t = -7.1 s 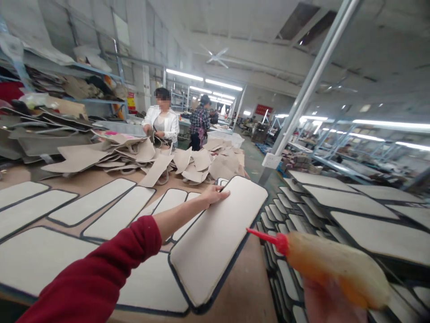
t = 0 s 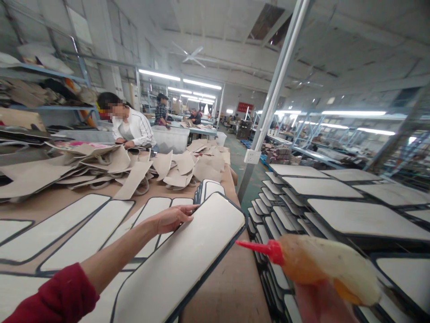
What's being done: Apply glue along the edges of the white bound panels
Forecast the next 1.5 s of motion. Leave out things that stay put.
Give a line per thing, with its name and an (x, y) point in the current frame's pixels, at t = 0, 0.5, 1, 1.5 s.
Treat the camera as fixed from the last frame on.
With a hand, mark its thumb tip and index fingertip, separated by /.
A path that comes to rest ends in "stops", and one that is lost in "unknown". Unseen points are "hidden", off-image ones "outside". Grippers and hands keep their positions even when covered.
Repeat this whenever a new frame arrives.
glue squeeze bottle with red nozzle: (322, 266) (317, 245) (315, 256) hidden
large white panel with dark binding: (183, 258) (190, 264) (193, 278) (186, 285)
left hand: (196, 222)/(205, 207) (201, 223)/(207, 207) (200, 228)/(200, 212) (187, 231)/(186, 214)
right hand: (321, 252)/(322, 230) (312, 248)/(328, 234) (310, 258)/(321, 238) unknown

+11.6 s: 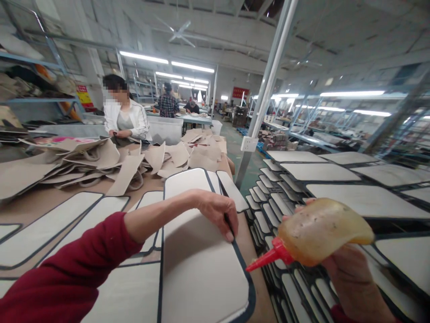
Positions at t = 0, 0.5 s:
glue squeeze bottle with red nozzle: (318, 231) (322, 240)
large white panel with dark binding: (200, 251) (200, 262)
left hand: (235, 254)/(232, 247) (237, 265)/(237, 260)
right hand: (333, 238)/(312, 204) (352, 248)/(315, 206)

